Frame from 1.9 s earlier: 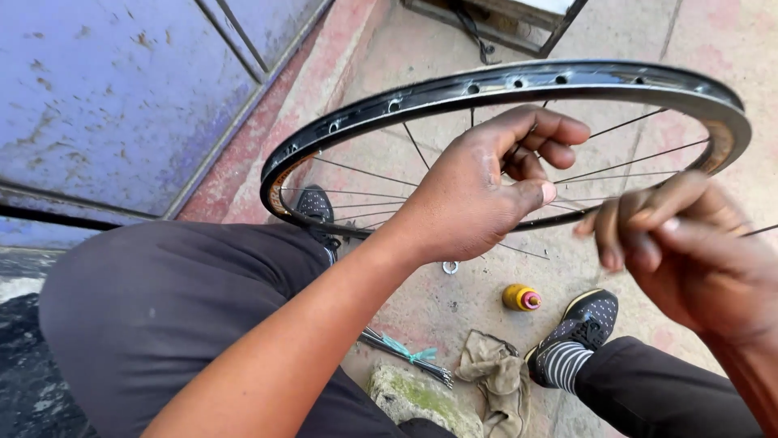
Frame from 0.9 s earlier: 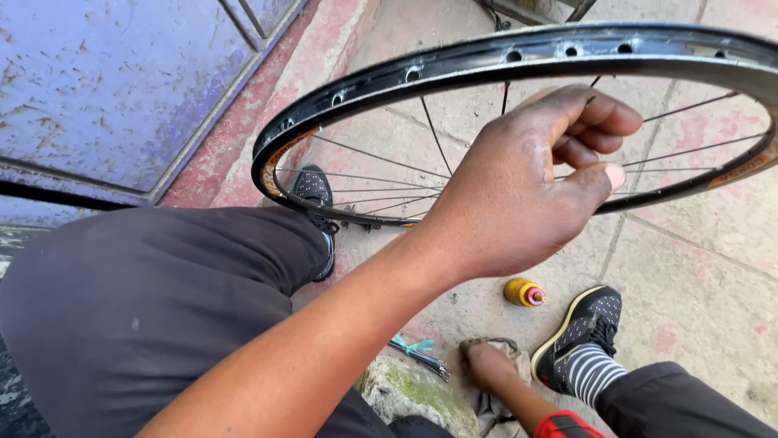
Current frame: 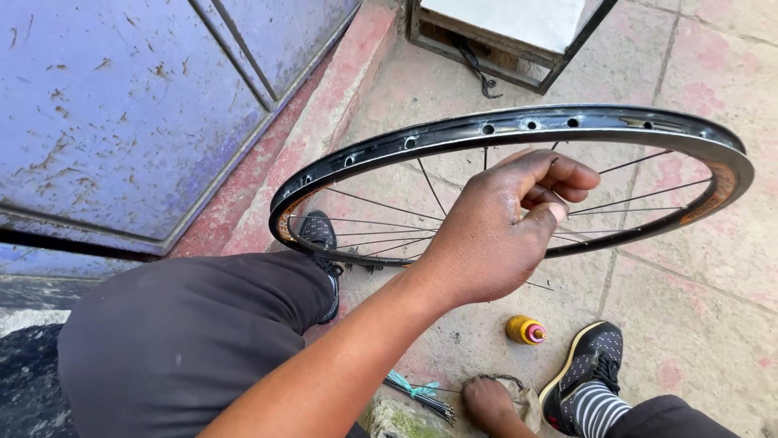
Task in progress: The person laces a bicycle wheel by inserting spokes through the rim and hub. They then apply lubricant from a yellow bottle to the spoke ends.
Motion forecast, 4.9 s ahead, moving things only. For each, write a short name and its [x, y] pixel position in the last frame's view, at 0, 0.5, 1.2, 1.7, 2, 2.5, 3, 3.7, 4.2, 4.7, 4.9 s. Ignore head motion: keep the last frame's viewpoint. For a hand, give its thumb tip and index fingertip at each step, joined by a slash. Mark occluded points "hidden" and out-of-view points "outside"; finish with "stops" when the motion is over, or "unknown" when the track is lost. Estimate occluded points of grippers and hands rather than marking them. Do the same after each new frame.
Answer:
single black spoke: [447, 391] [492, 339] [699, 99] [609, 78] [613, 81] [690, 122] outside outside [764, 196] outside outside
small silver spoke nipple: hidden hidden hidden hidden [588, 211] [581, 193] [578, 193] [581, 201] [588, 209] [590, 218] [588, 217]
left hand: [548, 215]/[589, 189] [569, 203]/[592, 189] [578, 178]/[591, 196] [586, 206]/[587, 195] [580, 210]/[588, 206] [568, 203]/[574, 203] [564, 205]/[573, 202] [570, 212]/[573, 209] [577, 217]/[586, 212] [581, 229]/[577, 224] [578, 229]/[575, 225]
right hand: [471, 394]/[477, 395] [534, 378]/[530, 373] [693, 226]/[684, 217] [609, 201]/[600, 195] [615, 194]/[613, 193] outside outside outside outside outside [772, 196]/outside

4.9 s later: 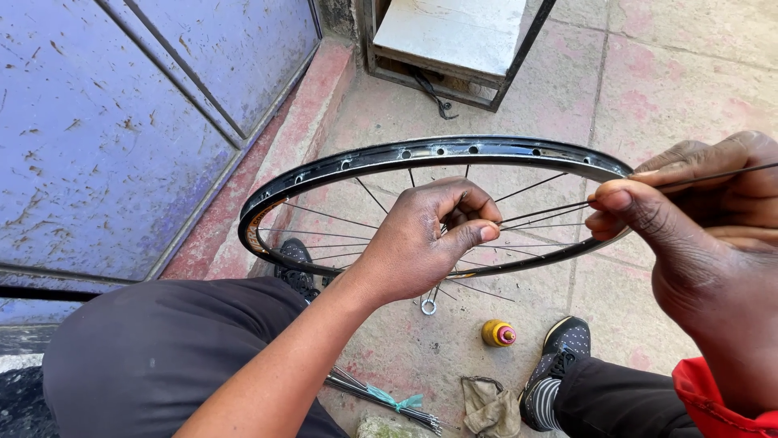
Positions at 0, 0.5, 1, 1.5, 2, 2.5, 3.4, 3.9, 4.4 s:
black bicycle wheel: [438, 209] [451, 217] [467, 224] [455, 218] [463, 222] [464, 221] [465, 221] [462, 221] [456, 210]
single black spoke: [644, 191] [647, 194] [648, 192] [646, 183] [650, 188] [659, 184] [697, 153] [691, 134] [685, 80]
small silver spoke nipple: [498, 224] [502, 229] [498, 232] [497, 221] [495, 223] [503, 226] [562, 186] [559, 189] hidden
left hand: [493, 234]/[491, 232] [493, 242]/[490, 240] [494, 242]/[490, 238] [490, 233]/[496, 224] [490, 234]/[487, 229] [497, 241]/[499, 214] [498, 255]/[504, 219] [500, 255]/[505, 218] [454, 178]/[488, 192]
right hand: [624, 196]/[670, 173] [592, 210]/[639, 189] [580, 206]/[628, 196] [590, 190]/[635, 180] [585, 195]/[629, 188] [619, 183]/[660, 176] [777, 114]/[741, 119] [687, 125]/[679, 109] [649, 105]/[606, 108]

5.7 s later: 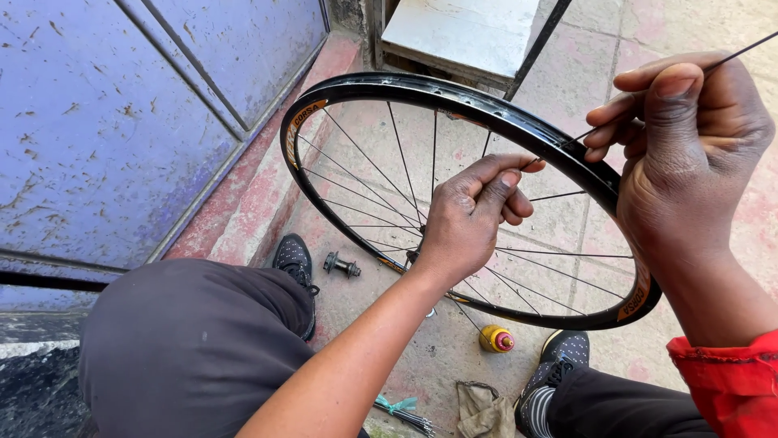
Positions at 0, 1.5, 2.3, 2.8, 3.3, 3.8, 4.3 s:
black bicycle wheel: [469, 202] [460, 200] [455, 202] [456, 200] [457, 201] [458, 195] [452, 189]
single black spoke: [671, 90] [662, 87] [657, 86] [655, 91] [651, 89] [652, 75] [638, 83]
right hand: [674, 83]/[636, 82] [671, 69]/[644, 80] [669, 69]/[645, 77] [669, 73]/[647, 77] [669, 73]/[645, 77] [668, 53]/[634, 68] [656, 65]/[623, 79]

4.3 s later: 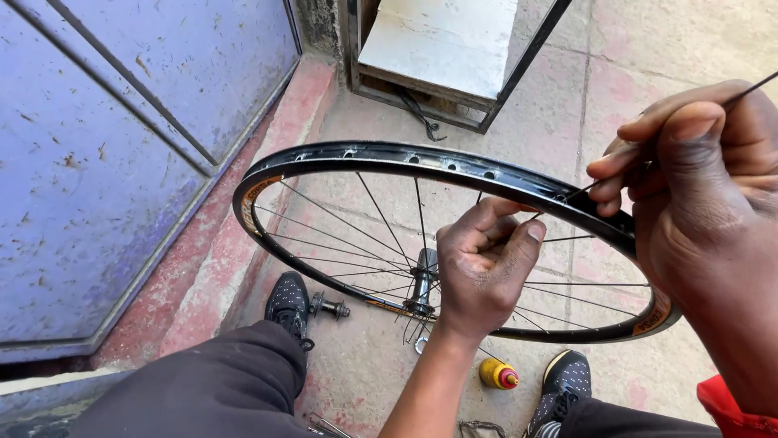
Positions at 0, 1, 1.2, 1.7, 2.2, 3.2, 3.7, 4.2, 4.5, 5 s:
black bicycle wheel: [457, 243] [468, 246] [465, 246] [467, 248] [459, 247] [469, 244] [466, 247] [470, 246] stops
single black spoke: [675, 136] [644, 166] [653, 168] [654, 169] [657, 168] [669, 147] [667, 163] [671, 160] [670, 181] [666, 176]
left hand: [538, 231]/[542, 212] [542, 235]/[532, 221] [543, 236]/[535, 229] [541, 234]/[541, 228] [540, 233]/[546, 235] [543, 235]/[540, 228] [532, 229]/[545, 238] [546, 236]/[539, 232] [536, 235]/[548, 231] [542, 234]/[537, 224]
right hand: [705, 122]/[651, 127] [693, 145]/[645, 148] [690, 146]/[637, 152] [693, 141]/[648, 146] [659, 148]/[625, 159] [645, 144]/[604, 173] [644, 150]/[616, 159] [648, 152]/[606, 161] [618, 156]/[584, 156] [682, 159]/[657, 154]

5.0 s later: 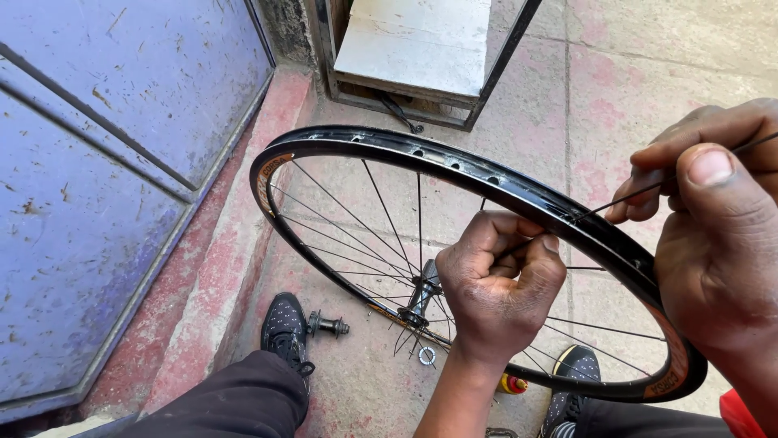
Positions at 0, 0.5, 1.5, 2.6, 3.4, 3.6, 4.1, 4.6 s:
black bicycle wheel: [477, 263] [473, 263] [473, 259] [475, 260] [463, 256] [463, 260] [478, 268] [450, 285]
single black spoke: [683, 174] [683, 162] [669, 152] [667, 145] [668, 140] [663, 135] [630, 109] hidden
left hand: [549, 244]/[542, 234] [543, 245]/[551, 247] [519, 242]/[524, 225] [536, 232]/[537, 228] [548, 234]/[545, 238] [550, 239]/[555, 237] [542, 217]/[556, 181] [474, 211]/[447, 174]
right hand: [700, 154]/[671, 149] [688, 148]/[666, 144] [618, 168]/[592, 186] [646, 156]/[638, 153] [683, 140]/[672, 119] [650, 141]/[650, 120] [604, 153]/[597, 139] outside/[761, 164]

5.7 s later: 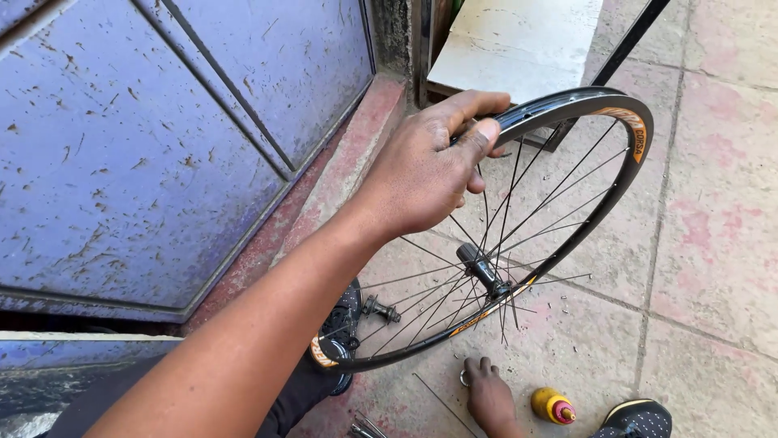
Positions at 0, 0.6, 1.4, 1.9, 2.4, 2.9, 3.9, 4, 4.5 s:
black bicycle wheel: [484, 231] [457, 236] [449, 255] [489, 300] [478, 290] [477, 284] [478, 287] [477, 288] [475, 283]
round silver spoke wrench: [466, 377] [443, 389] [506, 353] [625, 287] outside [517, 412] [532, 431] [526, 432] [512, 263]
left hand: [487, 132]/[507, 102] [469, 143]/[487, 150] [455, 178]/[465, 131] [511, 304]/[523, 218] [499, 258]/[489, 223] [498, 253]/[491, 225] [503, 227]/[485, 255] [494, 221]/[487, 254] [471, 217]/[491, 234]
right hand: [476, 388]/[471, 365] [461, 395]/[455, 377] [501, 365]/[504, 376] [624, 285]/[609, 219] [515, 406]/[542, 331] [525, 415]/[560, 342] outside/[583, 370] outside/[568, 360] [519, 257]/[514, 245]

